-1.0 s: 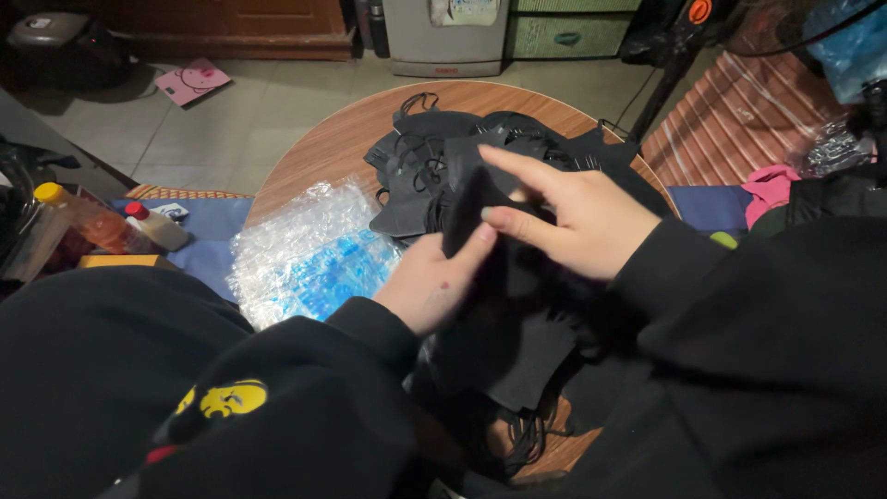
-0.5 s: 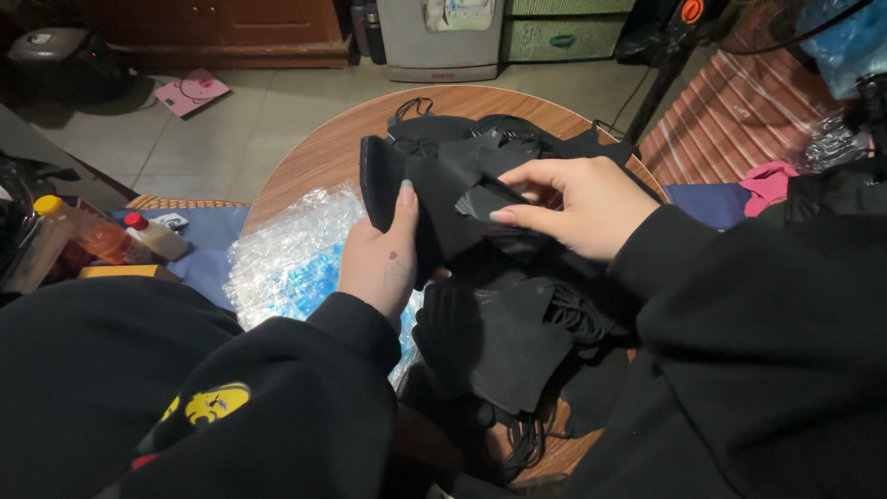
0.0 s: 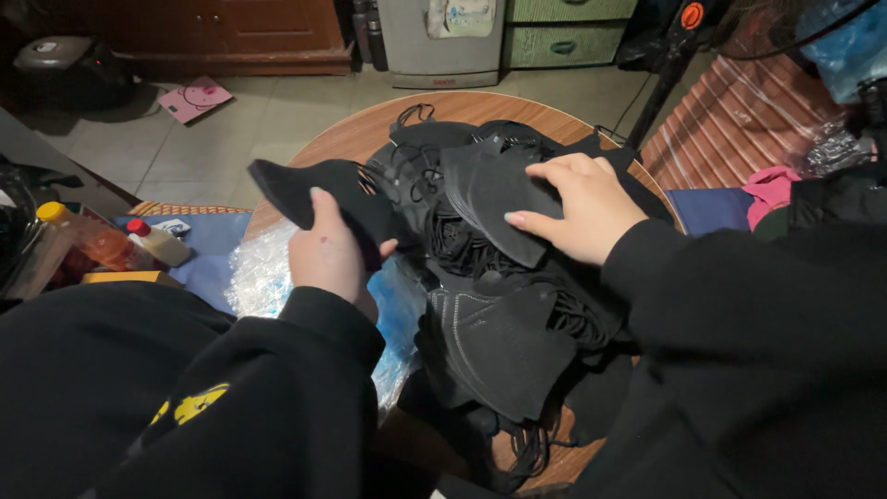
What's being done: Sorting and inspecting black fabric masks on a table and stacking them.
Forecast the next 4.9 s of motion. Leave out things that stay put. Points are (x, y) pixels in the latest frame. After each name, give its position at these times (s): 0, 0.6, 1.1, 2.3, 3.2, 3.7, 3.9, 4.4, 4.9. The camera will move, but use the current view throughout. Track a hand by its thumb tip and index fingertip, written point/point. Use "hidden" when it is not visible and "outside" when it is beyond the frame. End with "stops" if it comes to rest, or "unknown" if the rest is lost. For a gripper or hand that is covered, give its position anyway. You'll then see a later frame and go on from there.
stack of black masks: (333, 201) (374, 200) (414, 195) (467, 215) (465, 213) (455, 208) (400, 187) (375, 204) (384, 213)
black fabric mask: (499, 197) (529, 217) (501, 164) hidden hidden hidden hidden hidden hidden
left hand: (326, 175)/(349, 213) (365, 180)/(379, 213) (417, 168)/(471, 192) (481, 230)/(481, 247) (470, 246)/(476, 271) (458, 183)/(454, 236) (386, 138)/(401, 200) (350, 162)/(386, 204) (358, 176)/(390, 207)
right hand: (514, 217)/(531, 170) (511, 202)/(527, 175) (525, 118)/(527, 119) (446, 189)/(451, 160) (445, 207)/(451, 171) (471, 186)/(461, 175) (491, 190)/(492, 176) (502, 238)/(510, 194) (516, 226)/(505, 208)

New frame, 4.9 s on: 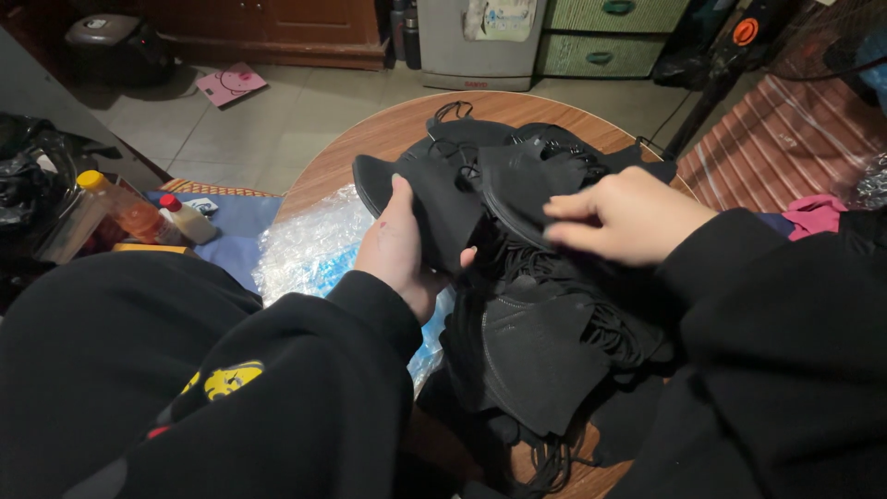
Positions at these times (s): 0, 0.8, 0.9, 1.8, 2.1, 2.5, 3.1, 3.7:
stack of black masks: (424, 205) (461, 203) (462, 202) (473, 192) (475, 199) (519, 224) (512, 212) (509, 230)
black fabric mask: (529, 191) (548, 171) (494, 195) (562, 172) (545, 186) hidden hidden hidden
left hand: (405, 164)/(429, 199) (471, 161)/(464, 217) (486, 162)/(480, 217) (516, 188)/(537, 219) (524, 182)/(560, 234) (542, 205)/(557, 226) (555, 236)/(554, 271) (525, 205)/(542, 256)
right hand: (555, 231)/(543, 212) (554, 162)/(555, 162) (520, 191)/(523, 188) (584, 125)/(594, 110) (561, 146)/(570, 130) (531, 193)/(528, 173) (511, 217)/(499, 130) (519, 214)/(506, 130)

